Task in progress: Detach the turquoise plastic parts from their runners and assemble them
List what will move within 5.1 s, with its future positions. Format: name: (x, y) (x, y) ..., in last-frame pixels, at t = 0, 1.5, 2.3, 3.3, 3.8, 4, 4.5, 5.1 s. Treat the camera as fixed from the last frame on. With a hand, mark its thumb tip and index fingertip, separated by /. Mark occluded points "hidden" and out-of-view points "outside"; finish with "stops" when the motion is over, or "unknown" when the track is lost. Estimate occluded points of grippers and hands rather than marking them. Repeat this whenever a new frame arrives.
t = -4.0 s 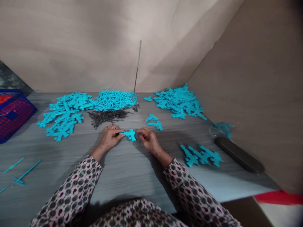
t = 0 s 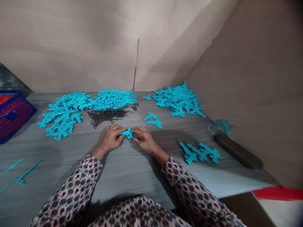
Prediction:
right hand: (132, 137)/(129, 134) (136, 132)/(131, 131) stops

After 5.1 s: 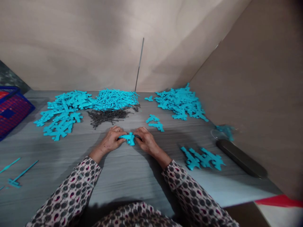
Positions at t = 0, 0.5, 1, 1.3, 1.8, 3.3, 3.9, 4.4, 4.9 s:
right hand: (136, 137)/(133, 138) (136, 138)/(133, 139) (136, 138)/(133, 138) (134, 144)/(134, 143) (130, 144)/(134, 143) (134, 137)/(129, 135) (133, 138)/(127, 135) (133, 139)/(126, 136) (130, 139)/(126, 136)

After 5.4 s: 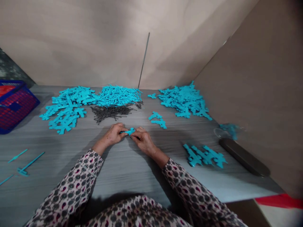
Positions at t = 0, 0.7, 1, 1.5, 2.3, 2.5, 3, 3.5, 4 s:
right hand: (131, 135)/(131, 140) (131, 135)/(130, 141) (130, 136)/(129, 139) (130, 134)/(130, 136) (131, 134)/(129, 137) (130, 134)/(129, 135) (131, 134)/(130, 136) (131, 128)/(128, 128) (129, 129)/(128, 133)

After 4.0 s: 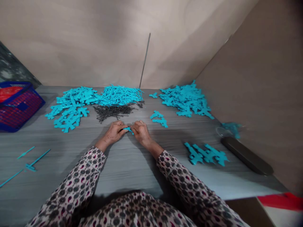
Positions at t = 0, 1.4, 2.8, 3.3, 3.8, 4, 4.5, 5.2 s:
turquoise plastic toy gun body: (129, 129) (134, 129) (135, 135) (132, 140) (131, 141) (132, 143) (132, 141) (135, 138)
left hand: (128, 130)/(130, 130) (130, 130)/(127, 130) (132, 132)/(130, 135) (130, 130)/(123, 138) (132, 129)/(123, 139) (133, 130)/(122, 140) (132, 130)/(123, 139) (134, 138)/(134, 138)
right hand: (131, 128)/(130, 132) (132, 132)/(131, 129) (131, 138)/(139, 141) (127, 138)/(133, 144) (126, 140)/(133, 144) (129, 139)/(132, 144) (128, 139)/(134, 146) (134, 140)/(137, 142)

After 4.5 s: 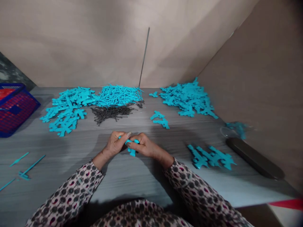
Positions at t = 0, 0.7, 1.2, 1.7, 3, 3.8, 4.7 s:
left hand: (131, 133)/(122, 143) (133, 142)/(133, 141) (134, 141)/(134, 140) (135, 143)/(135, 141) (134, 141)/(132, 139) (135, 146)/(135, 141) (136, 136)/(132, 141)
right hand: (127, 144)/(134, 150) (133, 144)/(136, 146) (134, 145)/(135, 144) (136, 144)/(137, 146) (135, 143)/(138, 149) (135, 146)/(142, 151) (134, 144)/(136, 150)

